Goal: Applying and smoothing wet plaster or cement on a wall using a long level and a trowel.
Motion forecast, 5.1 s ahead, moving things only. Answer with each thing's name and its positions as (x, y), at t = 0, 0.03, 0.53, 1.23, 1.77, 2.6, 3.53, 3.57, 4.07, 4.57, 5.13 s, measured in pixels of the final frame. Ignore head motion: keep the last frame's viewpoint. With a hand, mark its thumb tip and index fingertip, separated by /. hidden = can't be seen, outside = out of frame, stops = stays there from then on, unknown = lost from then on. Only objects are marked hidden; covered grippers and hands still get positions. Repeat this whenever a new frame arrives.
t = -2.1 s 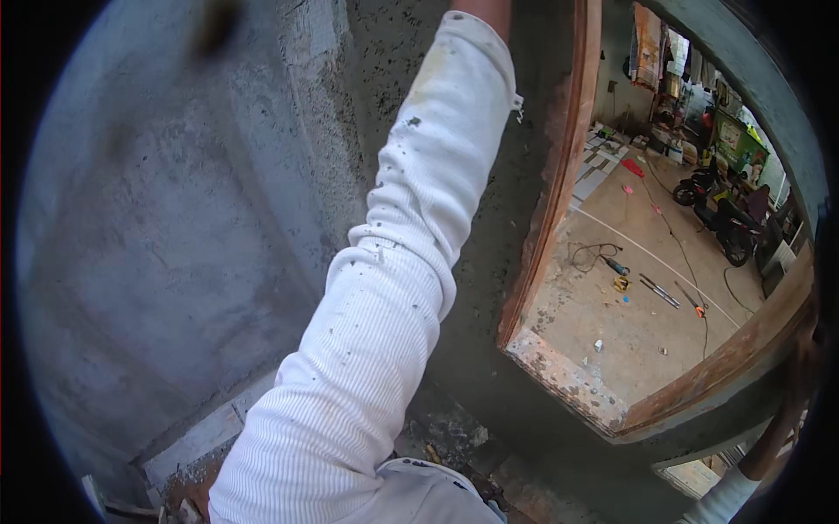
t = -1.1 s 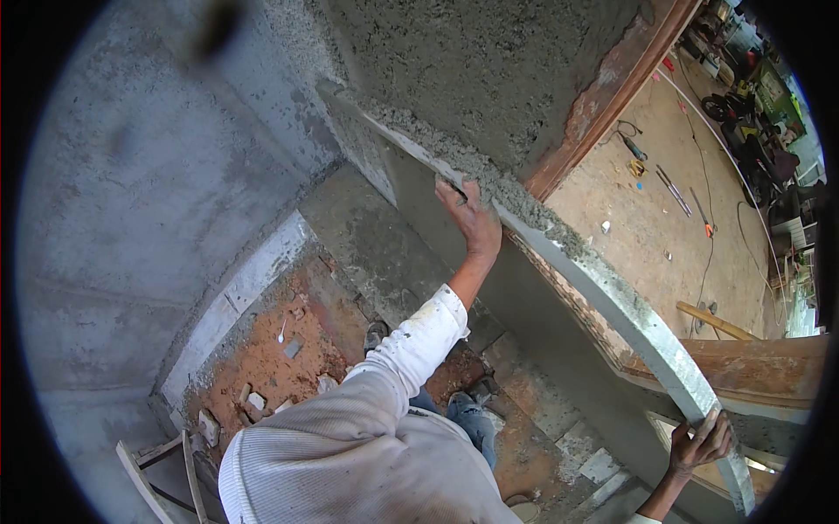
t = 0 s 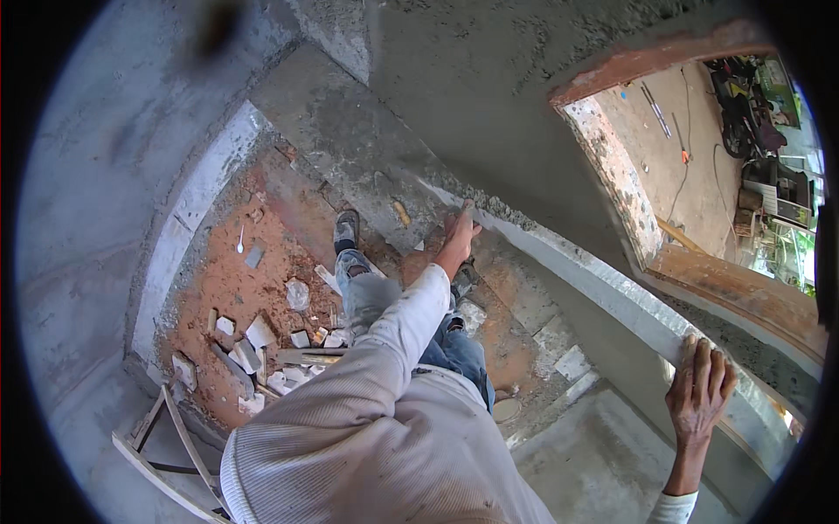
long metal screed level: (610, 288) (604, 289) (332, 131) (511, 499) (653, 468) (695, 503) (713, 425) (714, 421) (692, 412) stops
left hand: (467, 199)/(470, 207) (467, 201)/(469, 210) (348, 167)/(357, 168) (274, 261)/(280, 263) (328, 214)/(328, 217) (341, 205)/(336, 217) (294, 283)/(295, 284) (298, 289)/(298, 289) (310, 311)/(302, 307) (281, 164)/(293, 155) (324, 220)/(324, 213)
right hand: (695, 365)/(698, 335) (698, 367)/(701, 335) (710, 297)/(717, 201) (661, 415)/(673, 373) (661, 490)/(669, 463) (654, 444)/(660, 440) (726, 342)/(732, 344) (726, 340)/(732, 342) (608, 371)/(615, 375) (466, 358)/(470, 359) (533, 279)/(536, 277)

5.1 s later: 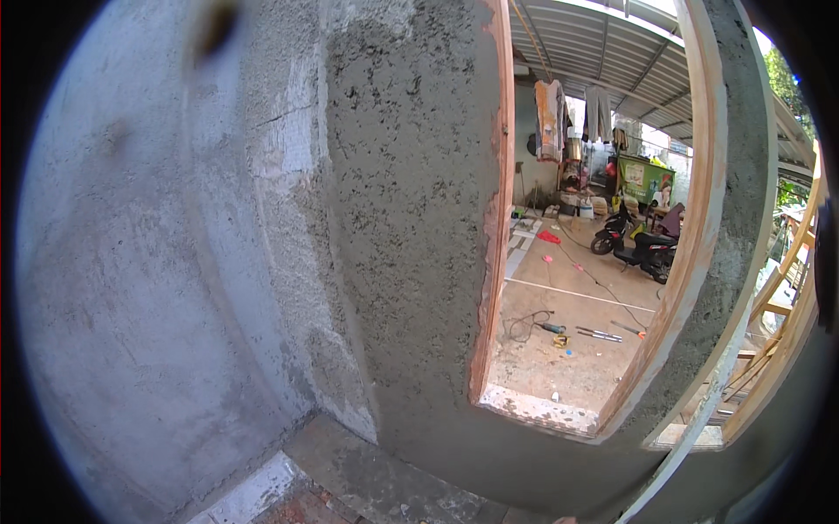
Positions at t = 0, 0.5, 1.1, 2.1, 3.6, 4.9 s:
left hand: outside/(366, 523) outside outside outside outside/(393, 521) unknown
right hand: (560, 511)/(564, 509) outside outside outside outside outside

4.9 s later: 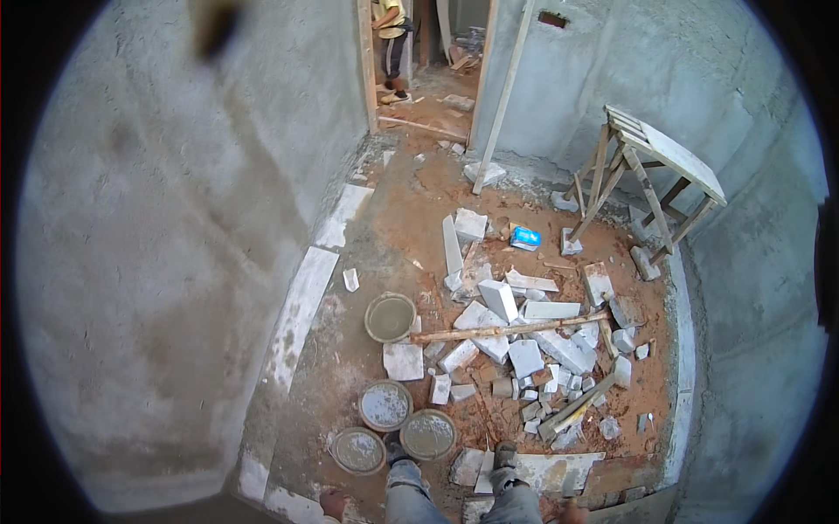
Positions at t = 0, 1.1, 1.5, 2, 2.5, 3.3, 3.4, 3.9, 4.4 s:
wooden-handled trowel: hidden (427, 369) (549, 488) outside outside (628, 477) (650, 490) outside outside
small cement-stained bucket: (389, 318) (389, 318) (395, 311) (382, 305) (403, 356) (647, 480) (672, 483) (713, 506) outside
left hand: (349, 483)/(351, 483) (368, 408)/(366, 413) (406, 299)/(401, 294) (366, 284)/(368, 282) (387, 322)/(383, 330) (635, 467)/(628, 476) (661, 472)/(654, 482) (707, 507)/(700, 513) (685, 465)/(681, 470)
right hand: (568, 500)/(572, 498) (436, 377)/(442, 382) (536, 493)/(540, 493) outside outside (630, 486)/(621, 479) (655, 490)/(646, 484) (693, 512)/(690, 511) outside

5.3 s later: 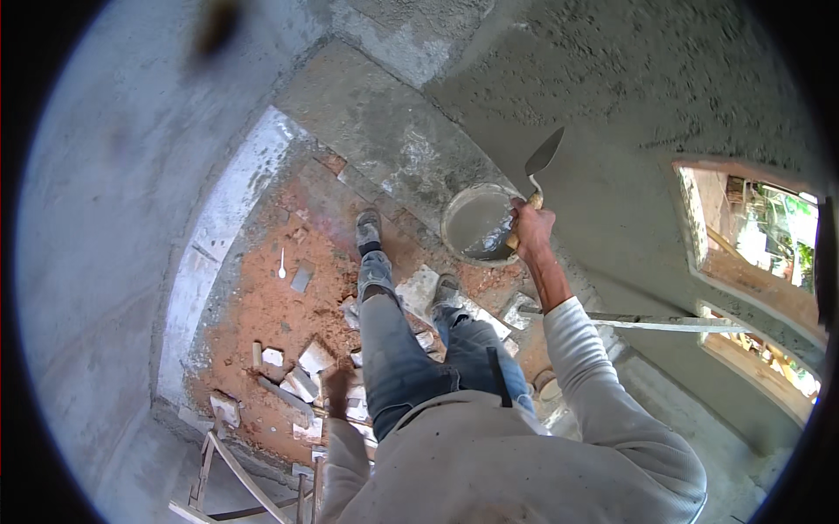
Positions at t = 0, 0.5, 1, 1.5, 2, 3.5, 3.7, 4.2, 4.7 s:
wooden-handled trowel: (539, 169) (569, 171) (549, 153) (505, 147) (414, 220) (447, 150) (444, 204) (420, 194) (420, 171)
small cement-stained bucket: (482, 225) (488, 180) (492, 202) (453, 168) (373, 187) (321, 196) stops
left hand: (351, 368)/(356, 370) (294, 278)/(301, 279) (301, 301)/(306, 305) (421, 202)/(427, 207) (371, 193)/(373, 196) (386, 234)/(388, 233) (402, 251)/(402, 252) stops
right hand: (522, 200)/(524, 209) (535, 180)/(534, 186) (526, 175)/(527, 180) (476, 165)/(472, 171) (418, 227)/(422, 231) (446, 147)/(445, 163) (454, 215)/(454, 219) (427, 194)/(430, 199) (426, 186)/(430, 194)

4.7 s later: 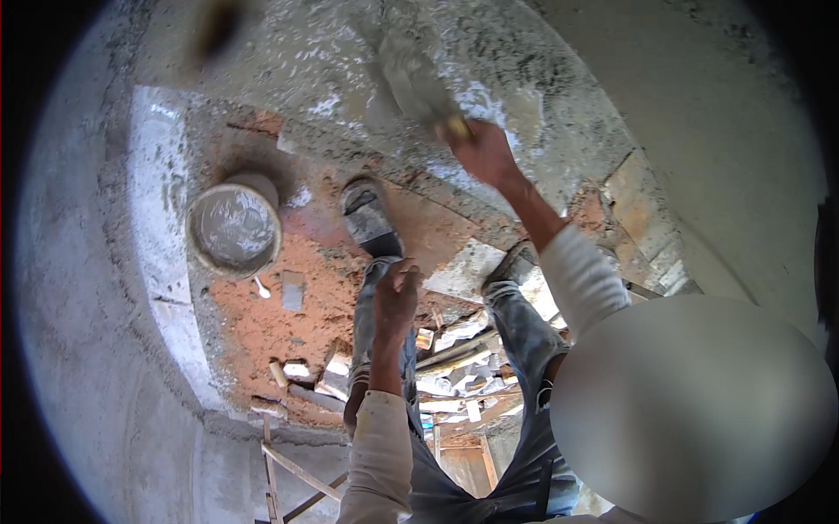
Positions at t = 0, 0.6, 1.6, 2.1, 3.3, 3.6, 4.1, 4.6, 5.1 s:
wooden-handled trowel: (427, 96) (453, 83) (483, 36) (463, 1) (528, 108) (451, 79) (385, 9) (581, 77) hidden
left hand: (415, 271)/(413, 262) (410, 265)/(411, 258) (421, 257)/(421, 250) (413, 253)/(414, 246) (239, 236)/(232, 235) (245, 253)/(236, 235) (434, 92)/(466, 31) (496, 147)/(519, 97) (747, 450)/(732, 420)
right hand: (447, 128)/(457, 139) (475, 109)/(482, 97) (504, 49)/(508, 49) (469, 5)/(489, 6) (538, 146)/(538, 145) (468, 132)/(468, 132) (390, 52)/(407, 42) (557, 220)/(569, 196) outside/(696, 523)

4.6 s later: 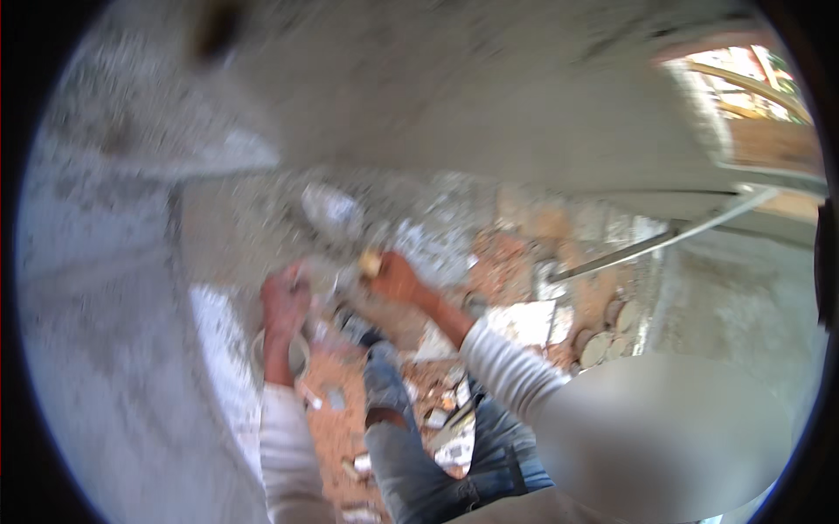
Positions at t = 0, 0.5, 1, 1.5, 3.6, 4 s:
wooden-handled trowel: (343, 229) (365, 285) (242, 338) (228, 273) (447, 298) (457, 253)
left hand: (308, 277)/(313, 261) (360, 296)/(369, 294) (339, 222)/(337, 201) (332, 144)/(340, 132) (266, 415)/(252, 418) (371, 346)/(368, 343)
right hand: (368, 279)/(370, 268) (417, 354)/(407, 343) (427, 371)/(387, 325) (377, 253)/(358, 214) (478, 316)/(477, 319) (460, 252)/(457, 263)

